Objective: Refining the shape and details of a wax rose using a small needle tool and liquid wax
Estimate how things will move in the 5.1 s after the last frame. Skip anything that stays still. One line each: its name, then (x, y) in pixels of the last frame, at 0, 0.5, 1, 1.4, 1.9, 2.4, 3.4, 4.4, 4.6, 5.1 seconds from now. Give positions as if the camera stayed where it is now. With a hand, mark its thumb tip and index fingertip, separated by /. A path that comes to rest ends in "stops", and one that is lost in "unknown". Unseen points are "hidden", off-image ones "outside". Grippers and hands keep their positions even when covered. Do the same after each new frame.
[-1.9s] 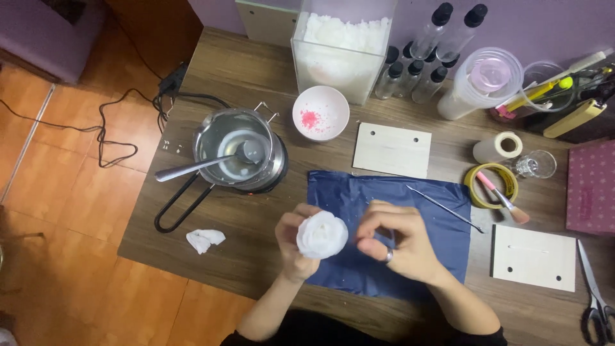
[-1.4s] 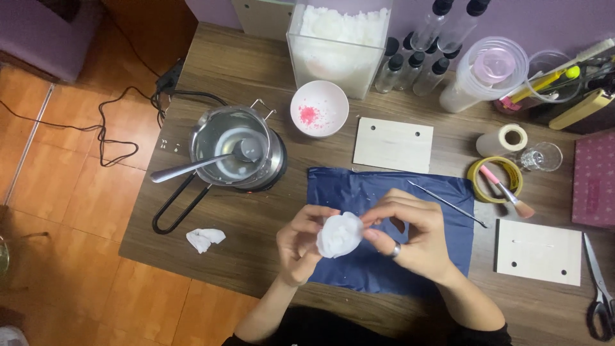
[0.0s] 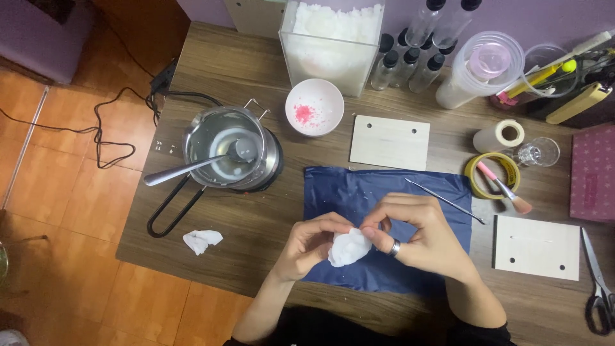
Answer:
white wax rose: (349, 247) (338, 235) (344, 242) (348, 242) (333, 228) (338, 237) (343, 226) (342, 212) (312, 202) (292, 201)
left hand: (337, 244)/(352, 232) (329, 238)/(337, 219) (332, 242)/(342, 228) (337, 239)/(350, 224) (324, 233)/(330, 207) (327, 241)/(328, 229) (340, 236)/(331, 227) (335, 212)/(334, 195) (309, 198)/(314, 196) (286, 195)/(285, 196)
right hand: (359, 230)/(361, 235) (361, 227)/(358, 222) (364, 230)/(360, 223) (365, 228)/(359, 225) (382, 221)/(383, 220) (354, 233)/(359, 233) (358, 236)/(354, 231) (376, 215)/(356, 213) (361, 223)/(351, 214) (154, 174)/(161, 149)

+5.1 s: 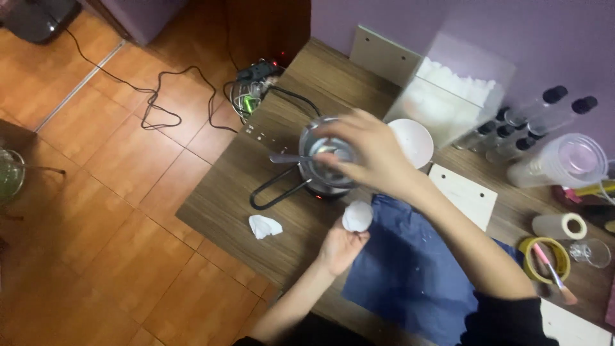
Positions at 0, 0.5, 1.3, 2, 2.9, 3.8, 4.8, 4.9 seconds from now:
white wax rose: (357, 216) (354, 219) (359, 219) (359, 220) (361, 226) (376, 222) (370, 219) (365, 219)
metal spoon: (306, 159) (296, 157) (354, 125) (347, 142) (345, 152) (337, 150) (350, 149) (349, 149)
left hand: (352, 209)/(352, 210) (349, 211)/(350, 210) (351, 216)/(358, 208) (353, 218)/(359, 209) (350, 215)/(363, 203) (363, 210)/(375, 189) (356, 207)/(375, 195) (352, 207)/(360, 187)
right hand: (314, 154)/(316, 136) (273, 151)/(285, 134) (366, 96)/(371, 101) (345, 144)/(349, 139) (338, 143)/(340, 143) (336, 142)/(342, 145) (349, 124)/(354, 126) (348, 121)/(353, 126)

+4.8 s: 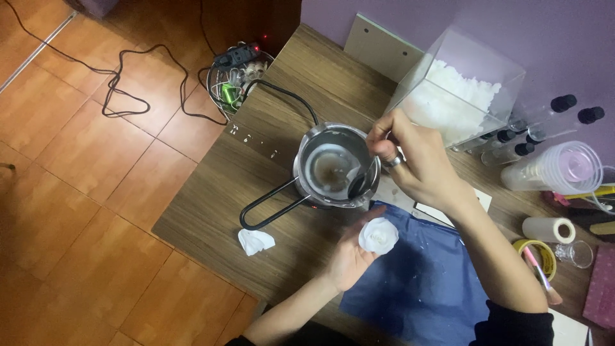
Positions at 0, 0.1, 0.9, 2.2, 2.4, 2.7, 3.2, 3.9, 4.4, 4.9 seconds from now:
white wax rose: (379, 236) (375, 238) (379, 254) (376, 253) (375, 253) (373, 252) (365, 249) (360, 246) stops
metal spoon: (369, 167) (367, 165) (362, 162) (353, 159) (355, 153) (355, 153) (364, 153) (360, 149) (368, 149) (360, 150)
left hand: (364, 223)/(383, 208) (361, 225)/(368, 200) (363, 243)/(364, 204) (362, 242)/(363, 205) (363, 241)/(365, 202) (361, 240)/(363, 202) (353, 241)/(355, 202) (350, 236)/(353, 200) stops
right hand: (380, 146)/(378, 142) (376, 141)/(376, 142) (377, 137)/(376, 140) (367, 138)/(359, 152) (387, 119)/(372, 138) (376, 122)/(367, 141) (388, 124)/(377, 142) (372, 128)/(368, 139) (367, 135)/(366, 141) (355, 137)/(361, 139)

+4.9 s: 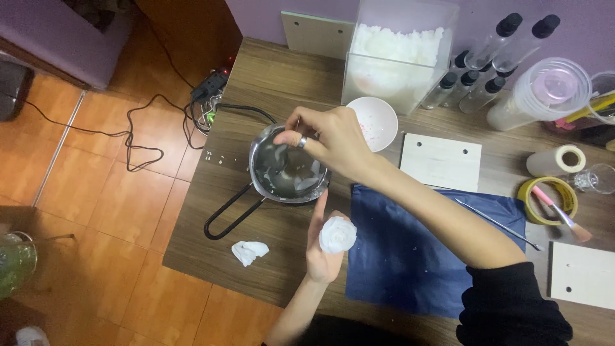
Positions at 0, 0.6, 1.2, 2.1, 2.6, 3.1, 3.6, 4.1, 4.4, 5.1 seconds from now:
metal spoon: (290, 145) (291, 148) (296, 153) (306, 171) (302, 168) (284, 148) (307, 154) (303, 172) (307, 133) (307, 166)
right hand: (277, 136)/(290, 134) (281, 140)/(292, 135) (286, 146)/(299, 139) (290, 157)/(305, 158) (289, 152)/(300, 157) (276, 153)/(279, 146) (294, 139)/(317, 137) (295, 161)/(306, 156) (301, 130)/(304, 131) (321, 162)/(312, 168)

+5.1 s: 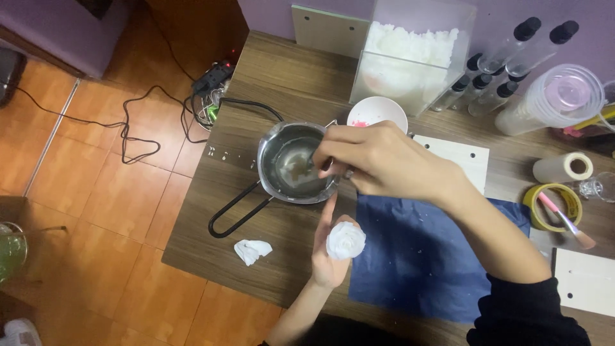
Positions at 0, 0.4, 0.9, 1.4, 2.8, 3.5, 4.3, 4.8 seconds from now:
metal spoon: (320, 165) (313, 164) (314, 153) (304, 163) (320, 137) (321, 126) (319, 132) (319, 160)
left hand: (328, 229)/(334, 193) (331, 232)/(334, 195) (335, 232)/(334, 194) (331, 232)/(337, 194) (341, 236)/(357, 210) (341, 237)/(357, 217) (339, 237)/(349, 205) (337, 238)/(351, 212)
right hand: (334, 162)/(325, 168) (321, 168)/(320, 165) (318, 149)/(318, 146) (325, 165)/(314, 170) (323, 119)/(328, 124) (330, 103)/(332, 110) (329, 123)/(327, 124) (327, 150)/(326, 151)

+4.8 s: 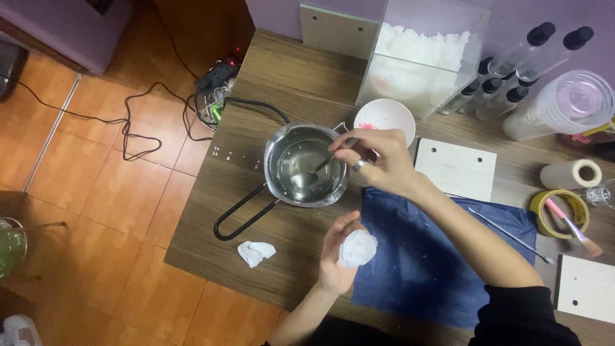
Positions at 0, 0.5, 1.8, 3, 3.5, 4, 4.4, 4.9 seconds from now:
white wax rose: (357, 249) (358, 248) (364, 237) (367, 247) (365, 244) (370, 245) (369, 245) (360, 243)
metal spoon: (327, 161) (319, 161) (320, 148) (321, 145) (340, 146) (337, 132) (321, 137) (316, 159)
left hand: (343, 241)/(357, 215) (347, 242)/(359, 223) (357, 248)/(355, 222) (356, 260)/(355, 238) (353, 250)/(357, 226) (356, 250)/(358, 228) (356, 251)/(358, 227) (345, 247)/(335, 202)
right hand: (335, 152)/(334, 153) (332, 162)/(327, 159) (325, 149)/(323, 147) (327, 133)/(335, 131) (349, 125)/(352, 127) (346, 122)/(344, 118) (328, 129)/(323, 126) (320, 159)/(315, 157)

